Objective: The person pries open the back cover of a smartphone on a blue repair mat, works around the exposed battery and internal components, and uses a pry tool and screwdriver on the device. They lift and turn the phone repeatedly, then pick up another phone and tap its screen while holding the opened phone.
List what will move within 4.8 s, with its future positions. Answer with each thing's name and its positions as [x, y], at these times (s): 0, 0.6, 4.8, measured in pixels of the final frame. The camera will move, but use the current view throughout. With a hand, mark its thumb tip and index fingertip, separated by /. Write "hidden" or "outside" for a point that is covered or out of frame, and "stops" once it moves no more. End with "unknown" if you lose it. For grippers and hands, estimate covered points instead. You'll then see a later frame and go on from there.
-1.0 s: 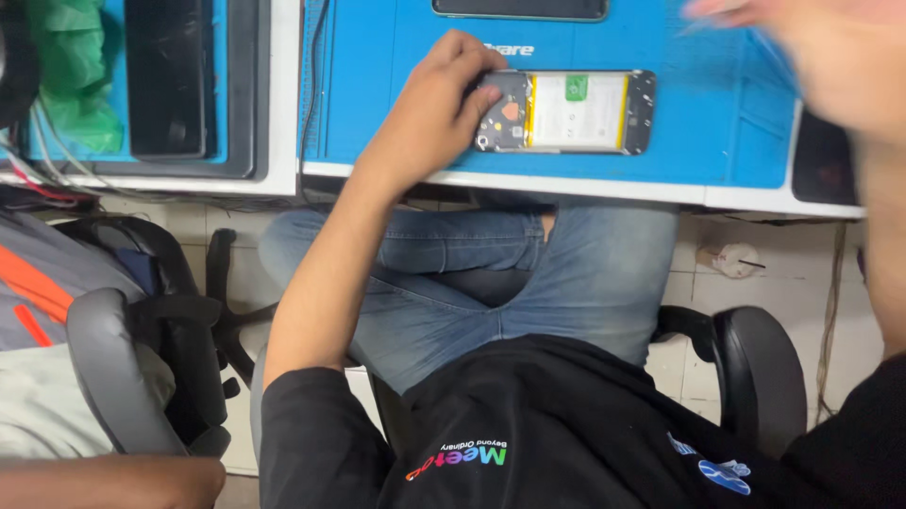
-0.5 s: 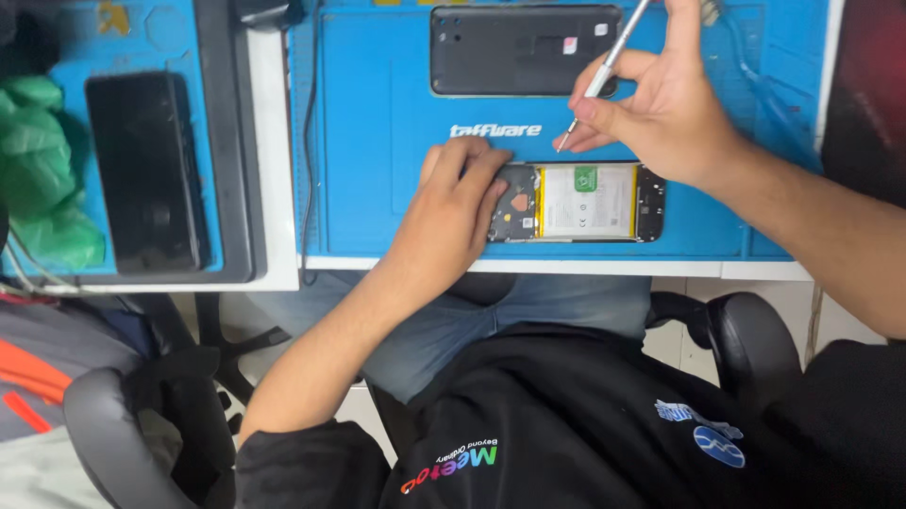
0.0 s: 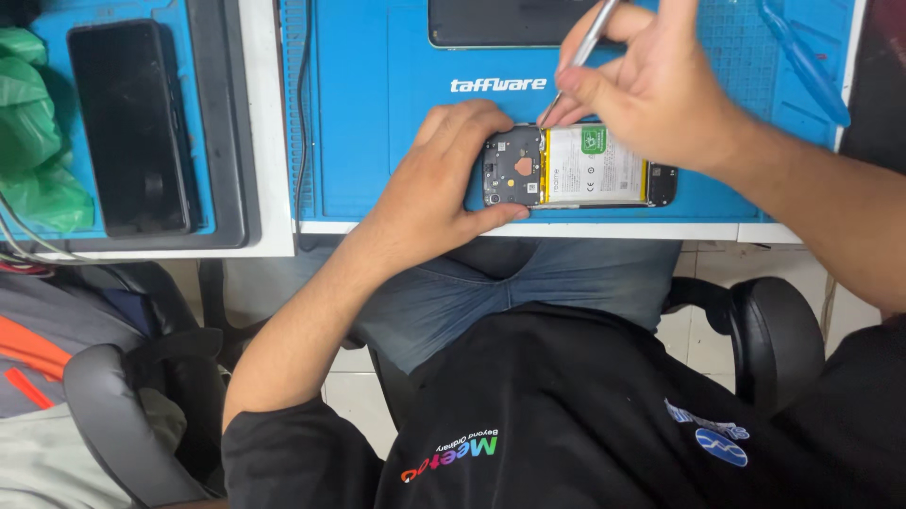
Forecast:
left hand: [521, 216]/[509, 124] [518, 220]/[510, 112] [499, 184]/[501, 120]
right hand: [572, 71]/outside [563, 115]/[602, 4] unknown

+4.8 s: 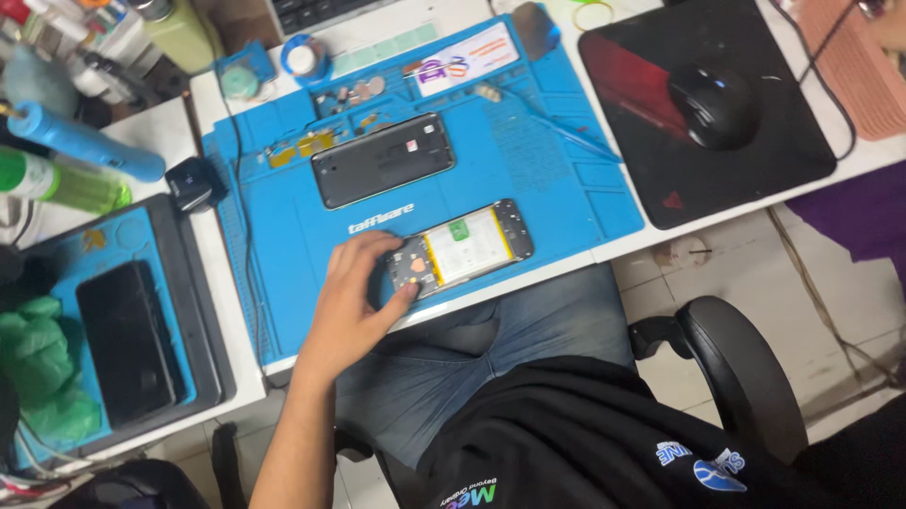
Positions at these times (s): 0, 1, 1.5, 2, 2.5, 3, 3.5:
black smartphone with intact screen: [129, 344] [129, 344] [129, 344] [129, 344] [129, 344] [117, 319] [139, 333]
left hand: [412, 290]/[396, 245] [307, 235]/[280, 190] [305, 220]/[279, 188] [183, 312]/[169, 296] [185, 332]/[77, 338] [176, 324]/[71, 319] [134, 359]/[90, 329]

